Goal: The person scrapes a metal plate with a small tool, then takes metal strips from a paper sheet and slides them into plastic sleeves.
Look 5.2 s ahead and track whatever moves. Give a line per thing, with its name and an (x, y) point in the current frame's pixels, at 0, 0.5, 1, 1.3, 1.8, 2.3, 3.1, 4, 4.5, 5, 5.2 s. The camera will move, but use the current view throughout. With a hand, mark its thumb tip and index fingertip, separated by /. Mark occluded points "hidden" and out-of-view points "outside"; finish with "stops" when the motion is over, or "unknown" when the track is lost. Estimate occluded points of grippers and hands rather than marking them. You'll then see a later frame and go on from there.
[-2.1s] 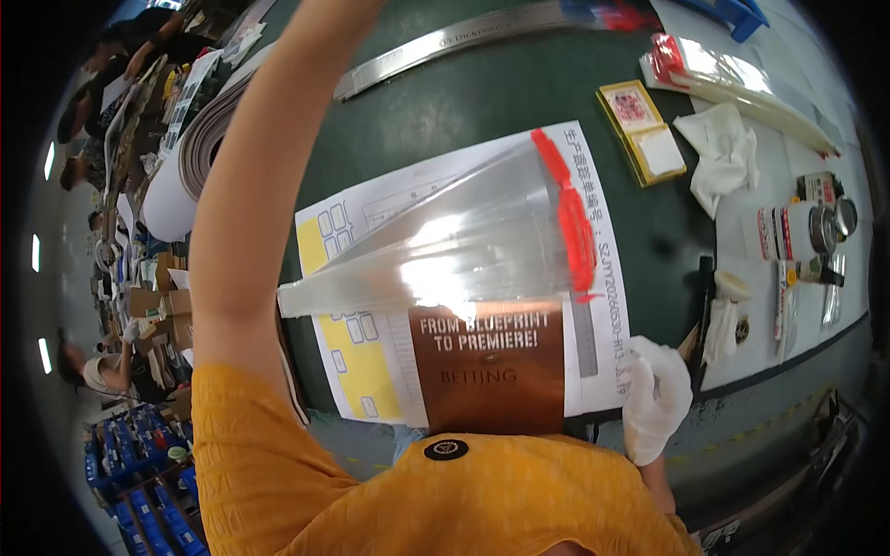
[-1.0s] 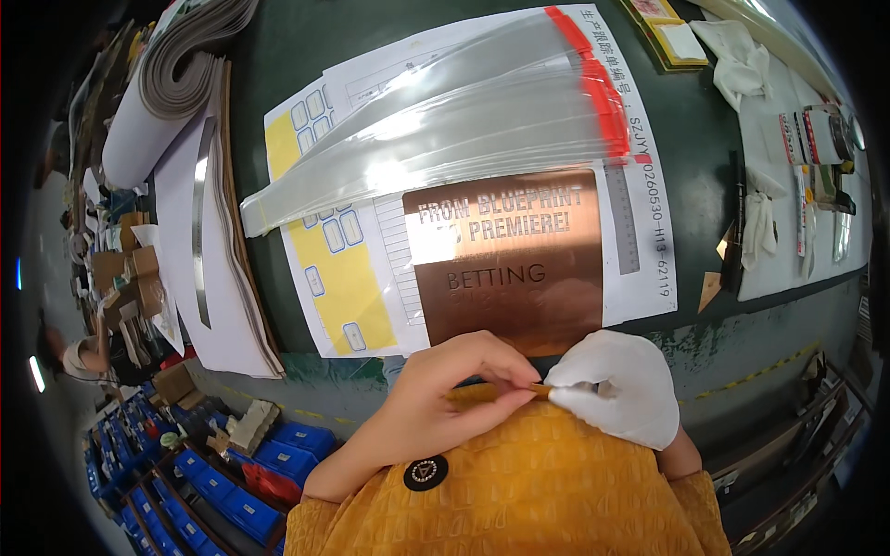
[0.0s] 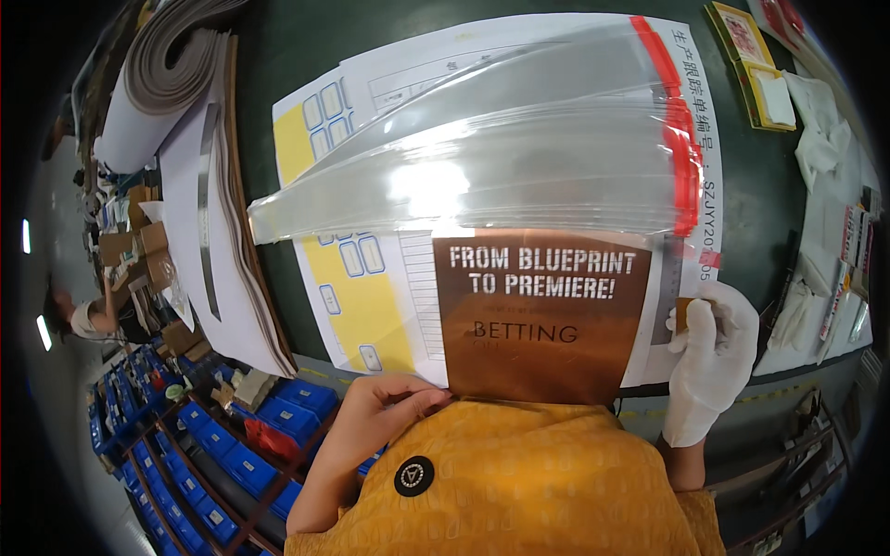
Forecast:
small triangular brass scraper: (683, 316) (677, 307) (681, 300) (682, 302) (688, 307) (561, 306) (549, 295) stops
left hand: (437, 397)/(446, 398) (435, 396)/(444, 397) (436, 390)/(448, 391) (444, 392)/(459, 395) (453, 394)/(463, 397) (461, 396)/(474, 397) (462, 396)/(477, 394) (460, 395)/(474, 393) stops
right hand: (691, 307)/(704, 288) (689, 295)/(695, 275) (686, 292)/(698, 268) (691, 292)/(700, 268) (693, 298)/(704, 273) (549, 321)/(560, 284) (537, 302)/(550, 294) stops

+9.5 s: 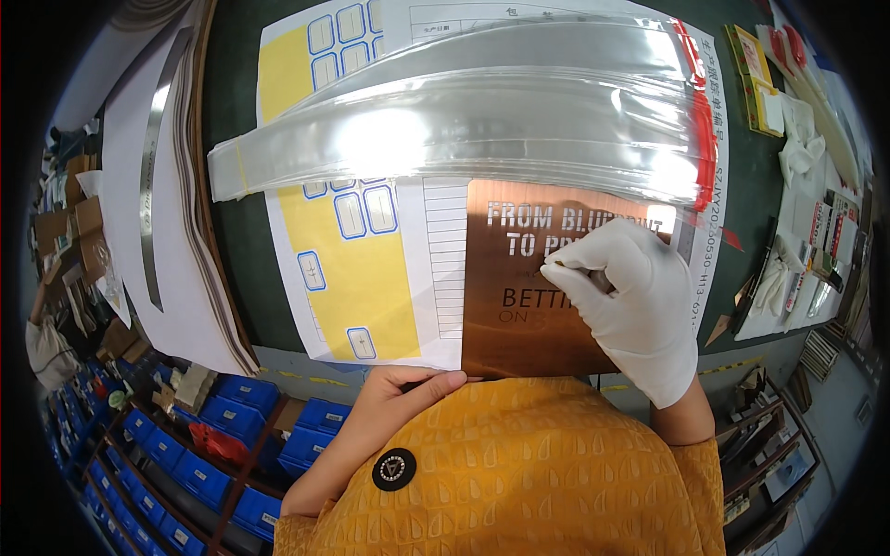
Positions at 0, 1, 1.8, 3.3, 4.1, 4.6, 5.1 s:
small triangular brass scraper: (570, 268) (575, 265) (571, 268) (569, 264) (570, 259) (722, 260) (741, 261)

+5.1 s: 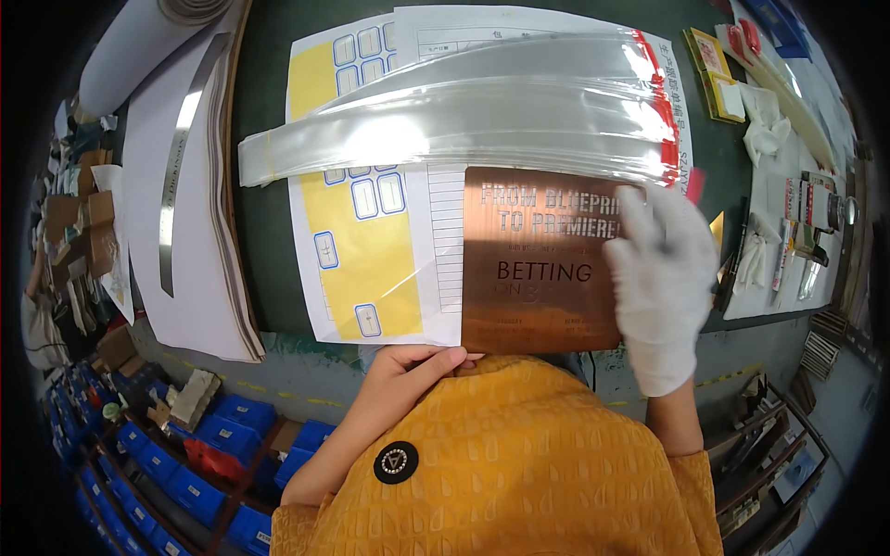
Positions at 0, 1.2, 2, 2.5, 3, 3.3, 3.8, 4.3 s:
engraved steel strip: (175, 161) (175, 161) (175, 161) (189, 144) outside outside outside outside
left hand: (459, 351)/(469, 356) (321, 250)/(328, 236) (255, 222)/(234, 195) (186, 225)/(168, 198) outside outside (358, 7)/outside outside

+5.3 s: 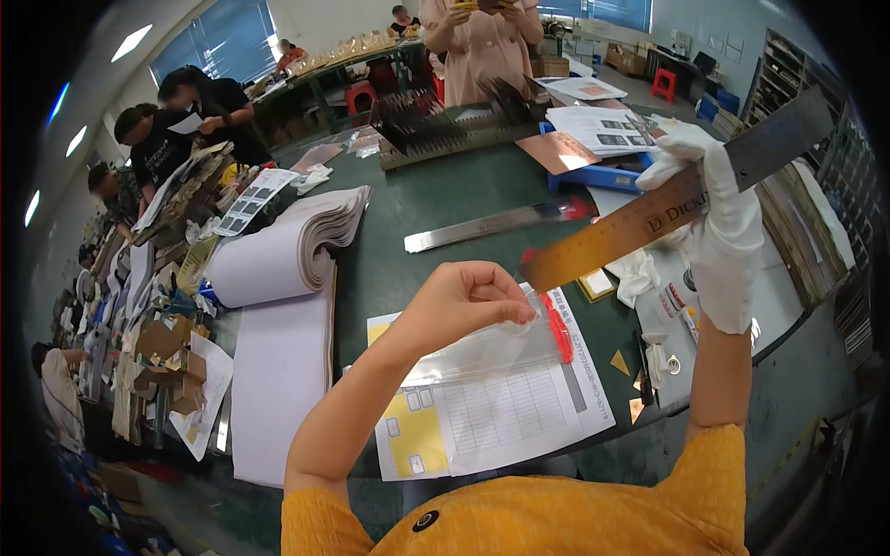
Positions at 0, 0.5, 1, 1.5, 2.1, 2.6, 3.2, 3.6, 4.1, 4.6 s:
engraved steel strip: (681, 202) (485, 226) (376, 255) (327, 271) (508, 181) (500, 223) stops
clear plastic sleeve with red end: (452, 347) (401, 333) (356, 319) (331, 283) (508, 181) (500, 223) stops
left hand: (525, 310)/(521, 305) (461, 259)/(462, 248) (368, 189)/(376, 177) (317, 179)/(311, 155) (460, 236)/(452, 217) (469, 245)/(469, 218) (327, 388)/(304, 373) (323, 384)/(310, 375) (321, 391)/(304, 377) (300, 349)/(288, 341)
right hand: (718, 145)/(660, 141) (503, 118)/(502, 62) (393, 112)/(386, 62) (305, 117)/(314, 111) (570, 132)/(575, 142) (552, 187)/(562, 194) (612, 263)/(606, 257) (646, 295)/(637, 290) (644, 313)/(635, 308) (642, 312)/(633, 308)

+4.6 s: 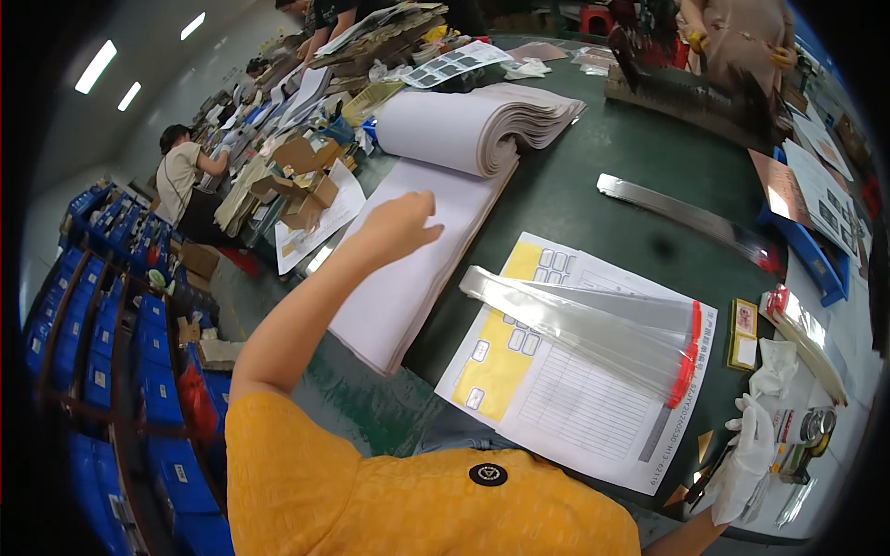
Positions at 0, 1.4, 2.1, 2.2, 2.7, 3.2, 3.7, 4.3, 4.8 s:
engraved steel strip: hidden (422, 248) (416, 253) (424, 244) (642, 243) (646, 245) (643, 240) (640, 245) (649, 249)
large white paper sheet: (412, 253) (424, 125) (431, 131) stops
left hand: (429, 230)/(421, 217) (488, 125)/(487, 100) (392, 292)/(389, 283) (378, 304)/(379, 290) (607, 238)/(618, 228) (568, 228)/(585, 211) (568, 224)/(580, 213) (566, 234)/(578, 224) (590, 239)/(612, 231)
right hand: (749, 411)/(745, 400) (757, 391)/(755, 379) (759, 402)/(759, 389) (762, 412)/(763, 399) (739, 395)/(745, 383) (696, 284)/(688, 271) (647, 283)/(645, 248) (654, 274)/(654, 250) (724, 297)/(725, 274)

